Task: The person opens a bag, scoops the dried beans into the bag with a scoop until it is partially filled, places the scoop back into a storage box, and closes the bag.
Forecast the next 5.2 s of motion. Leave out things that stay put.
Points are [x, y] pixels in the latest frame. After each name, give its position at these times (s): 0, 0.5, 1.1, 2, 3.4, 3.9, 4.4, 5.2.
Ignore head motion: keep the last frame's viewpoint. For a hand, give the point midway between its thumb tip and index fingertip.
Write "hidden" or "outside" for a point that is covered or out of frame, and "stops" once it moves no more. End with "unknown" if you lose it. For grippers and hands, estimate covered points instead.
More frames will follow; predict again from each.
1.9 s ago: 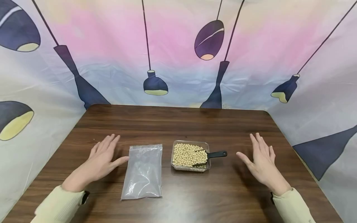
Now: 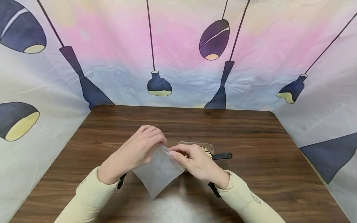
clear plastic zip bag: [158, 170] [162, 157] [162, 147] [169, 142] [163, 148] [163, 148] [163, 149] [168, 152]
left hand: [157, 145] [164, 134] [157, 149] [151, 146] [168, 141] [168, 144] [170, 146] [174, 149]
right hand: [164, 153] [169, 150] [168, 148] [184, 140] [167, 145] [160, 160] [169, 135] [167, 139]

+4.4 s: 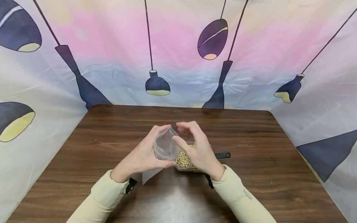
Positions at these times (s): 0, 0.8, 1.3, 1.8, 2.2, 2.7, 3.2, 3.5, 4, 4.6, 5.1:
clear plastic zip bag: [162, 149] [167, 153] [166, 157] [162, 145] [160, 143] [159, 142] [160, 143] [160, 143] stops
black plastic scoop: [220, 155] [220, 155] [220, 155] [220, 155] [210, 156] [208, 152] [208, 150] [210, 147] [211, 137] [194, 120] [191, 121]
left hand: [169, 146] [173, 149] [174, 152] [164, 141] [161, 138] [161, 138] [162, 138] stops
right hand: [168, 135] [165, 139] [161, 137] [222, 125] [219, 150] [220, 146] [224, 144] [227, 143] [228, 134] [218, 116] [216, 117]

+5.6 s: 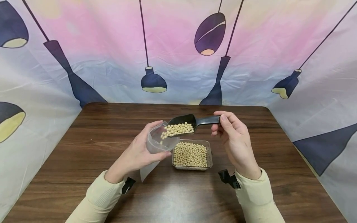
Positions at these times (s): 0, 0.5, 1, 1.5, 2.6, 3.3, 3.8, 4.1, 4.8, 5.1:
black plastic scoop: [190, 124] [189, 123] [190, 121] [189, 121] [208, 148] [205, 146] [204, 146] [204, 147] [205, 144] [207, 138]
right hand: [214, 115] [213, 115] [215, 115] [217, 114] [211, 135] [212, 135] [212, 136] [211, 136] [215, 132] [217, 130]

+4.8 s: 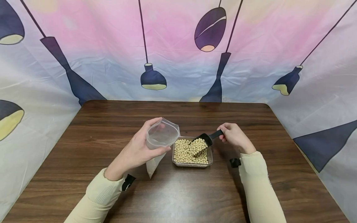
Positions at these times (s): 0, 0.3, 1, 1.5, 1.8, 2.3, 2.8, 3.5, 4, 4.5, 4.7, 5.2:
black plastic scoop: [205, 142] [207, 136] [208, 120] [192, 122] [189, 123] [189, 123] [190, 123] [193, 121] [193, 120] [194, 120] [194, 120] [210, 129]
right hand: [215, 129] [217, 127] [221, 114] [213, 115] [212, 115] [212, 115] [214, 113] [216, 113] [217, 112] [219, 113] [219, 112] [228, 119]

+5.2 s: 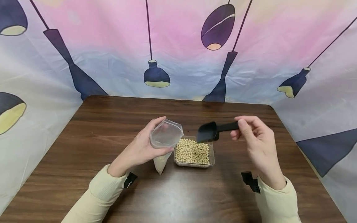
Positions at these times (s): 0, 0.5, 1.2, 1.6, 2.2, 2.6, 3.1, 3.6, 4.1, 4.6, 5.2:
black plastic scoop: [214, 131] [213, 152] [208, 156] [206, 156] [203, 154] [204, 153] [209, 147] [217, 134] [205, 124] [199, 122] [200, 121]
right hand: [233, 121] [219, 144] [220, 155] [217, 158] [214, 152] [218, 151] [223, 148] [233, 136] [225, 122] [221, 117] [223, 115]

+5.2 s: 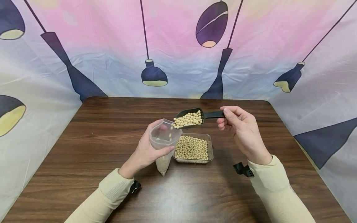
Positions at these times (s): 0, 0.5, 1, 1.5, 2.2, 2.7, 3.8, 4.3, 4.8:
black plastic scoop: [196, 117] [197, 116] [197, 114] [197, 114] [196, 115] [215, 136] [201, 145] [197, 145] [197, 143]
right hand: [218, 110] [219, 108] [220, 107] [221, 107] [221, 107] [222, 124] [210, 140] [206, 140] [204, 135]

